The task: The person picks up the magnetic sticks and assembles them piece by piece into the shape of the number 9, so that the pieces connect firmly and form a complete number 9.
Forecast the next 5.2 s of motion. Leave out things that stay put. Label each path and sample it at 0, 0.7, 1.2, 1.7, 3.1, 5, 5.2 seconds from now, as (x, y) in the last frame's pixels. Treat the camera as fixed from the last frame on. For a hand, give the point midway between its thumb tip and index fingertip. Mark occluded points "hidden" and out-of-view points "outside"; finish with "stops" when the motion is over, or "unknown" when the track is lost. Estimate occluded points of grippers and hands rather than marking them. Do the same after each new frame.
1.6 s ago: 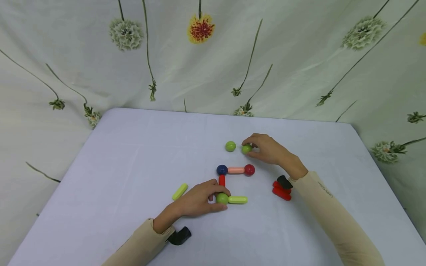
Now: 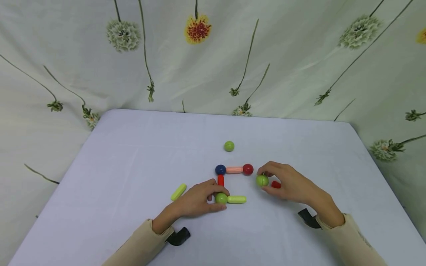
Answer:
green magnetic ball: (262, 180) (253, 199) stops
red magnetic stick: (280, 187) (280, 187) (280, 187) (280, 187) (266, 185) (250, 184) (250, 184)
right hand: (252, 182) (242, 202) (244, 200) (261, 191) (253, 187) (241, 173) (241, 173)

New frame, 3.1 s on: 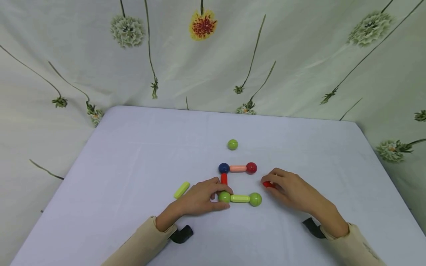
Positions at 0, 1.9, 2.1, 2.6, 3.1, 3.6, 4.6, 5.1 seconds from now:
red magnetic stick: (270, 185) (254, 183) (254, 183) (253, 182) stops
right hand: (257, 187) (245, 172) (245, 172) (245, 173) (242, 179) (242, 179) (242, 176) (243, 171)

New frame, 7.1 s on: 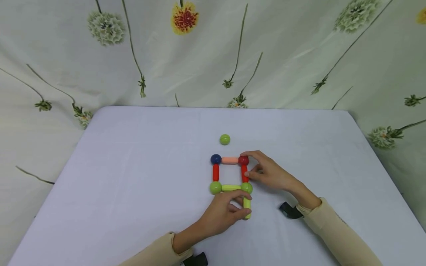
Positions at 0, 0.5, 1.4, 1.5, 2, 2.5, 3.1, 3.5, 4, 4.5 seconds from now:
green magnetic ball: (225, 139) (225, 139) (225, 139) (225, 139) (225, 139) (225, 139) (225, 139) (223, 141) (219, 142) (230, 184)
left hand: (244, 205) (244, 206) (244, 205) (241, 202) (217, 156) (216, 138) (218, 140) (217, 140) (214, 142) (225, 184)

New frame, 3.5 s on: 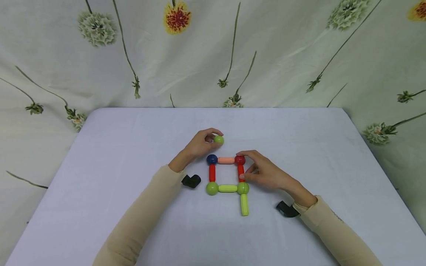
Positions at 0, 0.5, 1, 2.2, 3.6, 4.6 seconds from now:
green magnetic ball: (219, 140) (215, 142) (226, 184) (243, 224) stops
left hand: (213, 141) (209, 142) (221, 184) (241, 223) (206, 169) (207, 170)
right hand: (230, 166) (230, 166) (230, 166) (230, 166) (231, 166) (250, 167)

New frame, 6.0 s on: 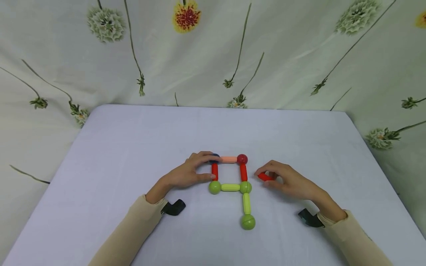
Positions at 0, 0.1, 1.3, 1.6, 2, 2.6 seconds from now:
red magnetic stick: (266, 178) (262, 179) (233, 215) (233, 217) (233, 219) (234, 222)
right hand: (253, 179) (250, 181) (219, 217) (219, 218) (222, 223) (223, 225)

